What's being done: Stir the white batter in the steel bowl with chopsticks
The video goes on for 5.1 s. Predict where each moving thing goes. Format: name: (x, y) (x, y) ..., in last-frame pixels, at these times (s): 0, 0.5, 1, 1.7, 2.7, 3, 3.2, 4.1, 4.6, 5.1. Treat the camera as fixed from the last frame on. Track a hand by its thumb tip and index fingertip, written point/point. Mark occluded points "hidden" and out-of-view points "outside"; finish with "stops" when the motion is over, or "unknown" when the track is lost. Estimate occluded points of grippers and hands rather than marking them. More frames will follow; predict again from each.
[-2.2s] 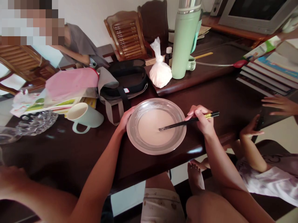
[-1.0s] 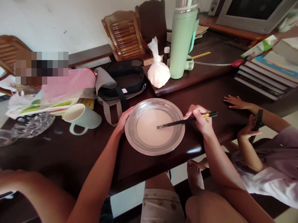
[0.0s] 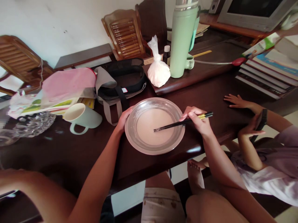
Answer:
black chopsticks with gold bands: (183, 122) (189, 119) (182, 119) (185, 117) (189, 120) (188, 118) (182, 119) (180, 120) (187, 122) (185, 117)

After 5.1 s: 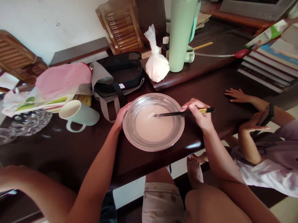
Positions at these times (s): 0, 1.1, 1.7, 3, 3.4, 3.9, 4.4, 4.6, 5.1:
black chopsticks with gold bands: (184, 113) (189, 118) (190, 117) (186, 118) (182, 116) (189, 117) (184, 113) (185, 119) (191, 114)

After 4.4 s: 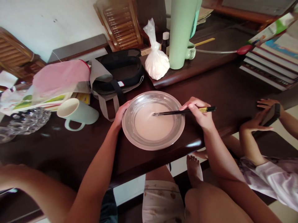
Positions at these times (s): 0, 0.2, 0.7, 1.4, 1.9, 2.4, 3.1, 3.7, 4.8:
black chopsticks with gold bands: (185, 111) (186, 117) (191, 112) (190, 115) (184, 111) (183, 116) (182, 113) (181, 116) (189, 114)

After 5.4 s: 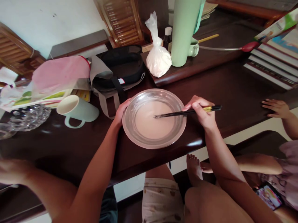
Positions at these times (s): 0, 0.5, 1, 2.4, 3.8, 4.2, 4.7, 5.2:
black chopsticks with gold bands: (188, 112) (184, 117) (191, 114) (181, 115) (191, 112) (189, 116) (190, 111) (183, 115)

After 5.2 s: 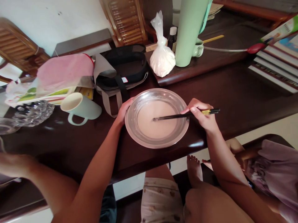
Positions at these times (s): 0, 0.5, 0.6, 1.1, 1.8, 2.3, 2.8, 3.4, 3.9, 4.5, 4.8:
black chopsticks with gold bands: (186, 115) (194, 115) (187, 116) (193, 113) (192, 116) (190, 111) (187, 116) (188, 116) (195, 114) (196, 114) (192, 111)
right hand: (192, 107)/(186, 113) (197, 105)/(189, 112) (192, 108)/(185, 113) (196, 105)/(189, 112) (195, 105)/(188, 112) (194, 105)/(187, 111) (192, 107)/(186, 112) (192, 107)/(187, 112) (198, 105)/(190, 111) (199, 103)/(192, 110) (195, 105)/(188, 110)

